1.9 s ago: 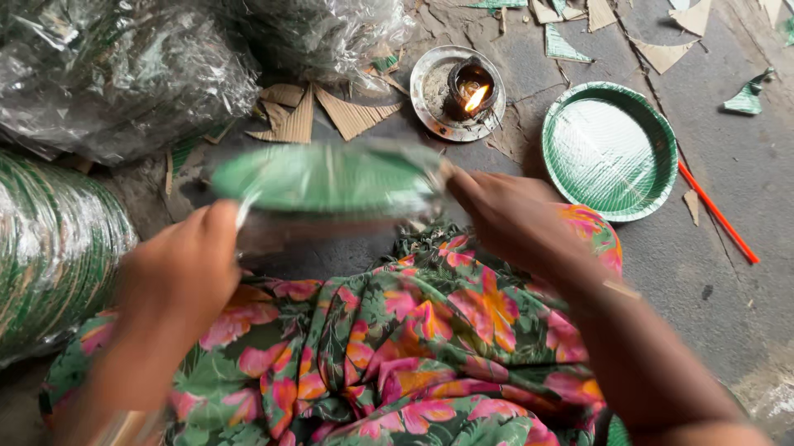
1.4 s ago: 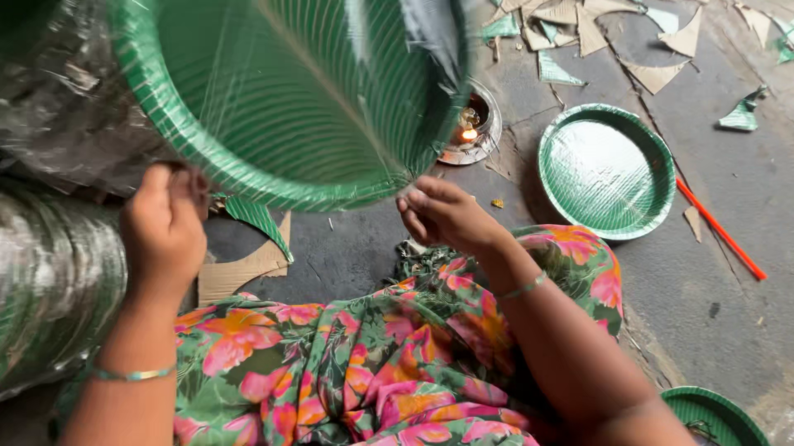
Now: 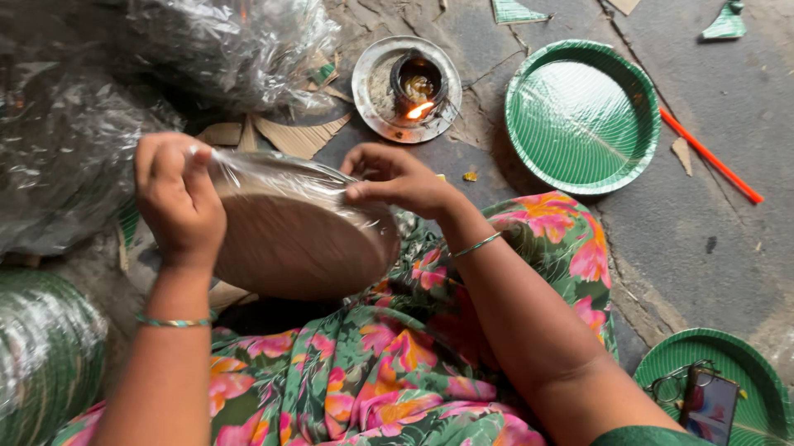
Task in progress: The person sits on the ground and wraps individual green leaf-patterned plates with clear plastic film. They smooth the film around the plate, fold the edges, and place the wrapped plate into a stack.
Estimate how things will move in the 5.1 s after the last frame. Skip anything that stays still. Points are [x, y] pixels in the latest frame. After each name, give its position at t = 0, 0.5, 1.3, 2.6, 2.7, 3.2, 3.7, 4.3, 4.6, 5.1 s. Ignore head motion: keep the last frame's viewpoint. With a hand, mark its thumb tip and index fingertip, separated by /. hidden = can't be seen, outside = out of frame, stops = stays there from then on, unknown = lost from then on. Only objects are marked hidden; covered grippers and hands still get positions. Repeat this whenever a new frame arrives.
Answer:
green leaf-patterned plates in clear plastic: [301, 225] [293, 263] [334, 210] [288, 187] [288, 193] [271, 116] [271, 221] [344, 190] [302, 210] [313, 242]
left hand: [201, 145]/[200, 162] [90, 208]/[142, 210] [270, 227]/[245, 206] [238, 273]/[229, 275] [227, 255]/[220, 256] [125, 204]/[141, 199] [118, 200]/[122, 204] [250, 135]/[243, 142] [185, 139]/[190, 148] [232, 133]/[238, 140]
right hand: [347, 193]/[340, 175] [214, 231]/[202, 214] [415, 126]/[418, 133] [381, 223]/[389, 225] [393, 218]/[398, 216] [374, 157]/[367, 174] [363, 169]/[371, 161] [419, 116]/[432, 118] [371, 170]/[366, 151] [320, 179]/[330, 172]

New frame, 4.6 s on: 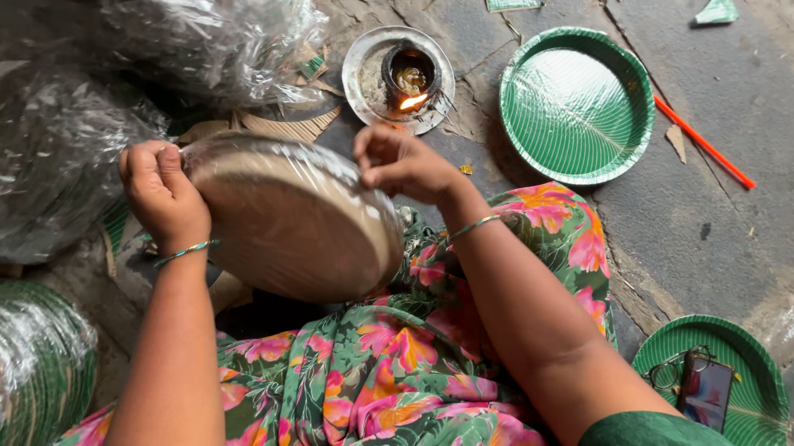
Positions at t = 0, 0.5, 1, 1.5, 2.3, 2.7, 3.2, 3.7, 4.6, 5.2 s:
green leaf-patterned plates in clear plastic: [295, 217] [309, 250] [332, 190] [230, 213] outside outside hidden hidden hidden hidden
green leaf-patterned plates in clear plastic: hidden hidden hidden hidden outside outside outside [231, 209] [247, 199] [149, 71]
left hand: [172, 149]/[178, 159] [219, 144]/[226, 150] [257, 212]/[239, 202] [148, 279]/[47, 238] outside outside outside [84, 309]/[98, 295] [190, 249]/[195, 247] [75, 202]/[77, 214]
right hand: [364, 175]/[359, 155] [313, 186]/[323, 179] [409, 117]/[407, 119] [367, 162]/[364, 151] [360, 239]/[351, 229] [387, 226]/[380, 216] [310, 218]/[292, 173] [388, 200]/[394, 200] [346, 193]/[344, 192] [329, 142]/[329, 157]

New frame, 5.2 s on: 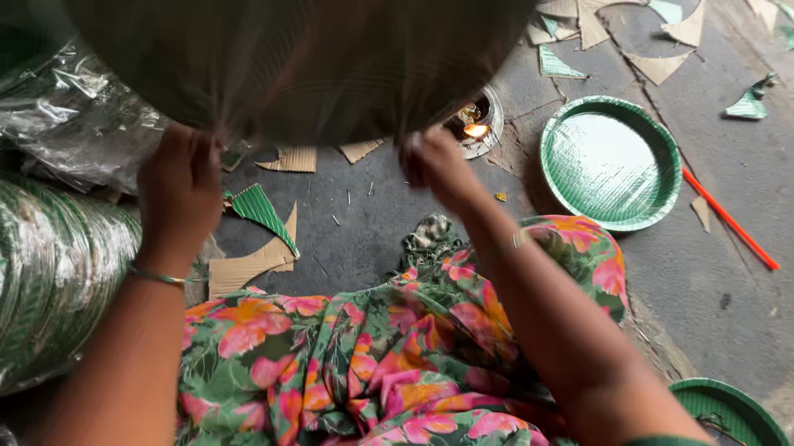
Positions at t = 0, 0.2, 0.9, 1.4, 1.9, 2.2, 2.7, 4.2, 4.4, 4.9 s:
green leaf-patterned plates in clear plastic: [304, 50] [311, 159] [378, 190] [366, 221] [354, 218] [385, 210] [376, 201] [293, 269] [335, 149] [343, 199]
left hand: [204, 144]/[200, 154] [202, 144]/[201, 153] [349, 102]/[337, 103] [298, 146]/[289, 157] [238, 174]/[245, 183] [323, 229]/[302, 204] [312, 204]/[284, 184] [181, 227]/[176, 237] [179, 163]/[178, 157] [248, 154]/[245, 153]
right hand: [411, 137]/[406, 151] [412, 158]/[410, 175] [452, 145]/[462, 144] [361, 173]/[355, 166] [377, 138]/[366, 137] [462, 148]/[455, 154] [449, 140]/[445, 147] [512, 212]/[488, 196] [448, 147]/[433, 138] [414, 152]/[417, 148]

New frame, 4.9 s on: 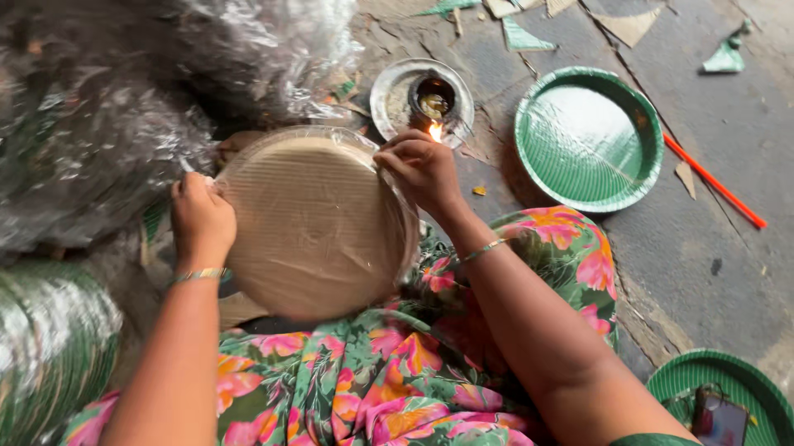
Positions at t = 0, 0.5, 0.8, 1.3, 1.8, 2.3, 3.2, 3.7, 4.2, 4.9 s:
green leaf-patterned plates in clear plastic: [315, 223] [356, 198] [316, 234] [336, 247] [350, 201] outside outside outside outside outside
left hand: [207, 184]/[205, 183] [268, 145]/[264, 151] [208, 161]/[215, 168] [260, 151]/[258, 154] [278, 215]/[258, 202] [59, 375]/[47, 359] outside outside outside outside
right hand: [386, 161]/[388, 156] [433, 135]/[445, 133] [372, 193]/[367, 178] [352, 172]/[352, 166] [425, 139]/[424, 139] [395, 171]/[383, 150] [416, 182]/[410, 178] [416, 201]/[407, 195] [406, 207]/[400, 204] [416, 206]/[408, 203]

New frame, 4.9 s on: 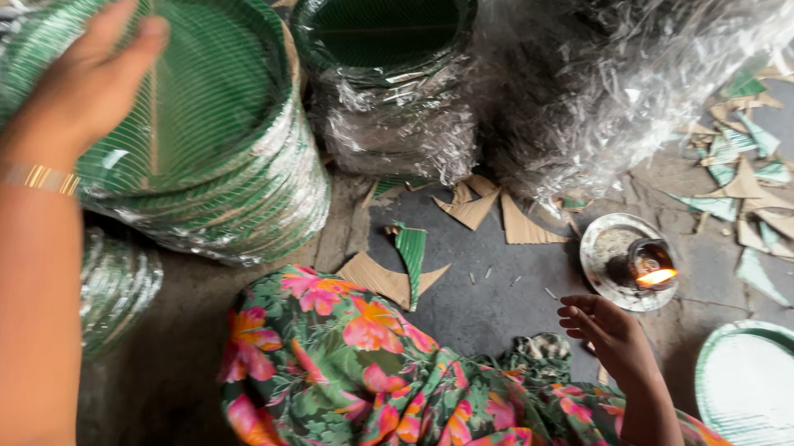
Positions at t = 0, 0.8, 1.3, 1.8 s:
green leaf-patterned plates in clear plastic: [151, 93] [130, 114] [189, 78] hidden
green leaf-patterned plates in clear plastic: [382, 30] [382, 30] outside [558, 63]
left hand: [139, 35]/[104, 9] [186, 97]/[116, 45] outside outside
right hand: [574, 312]/[564, 304] [547, 325]/[540, 315] [564, 325]/[558, 313] [541, 294]/[553, 257]

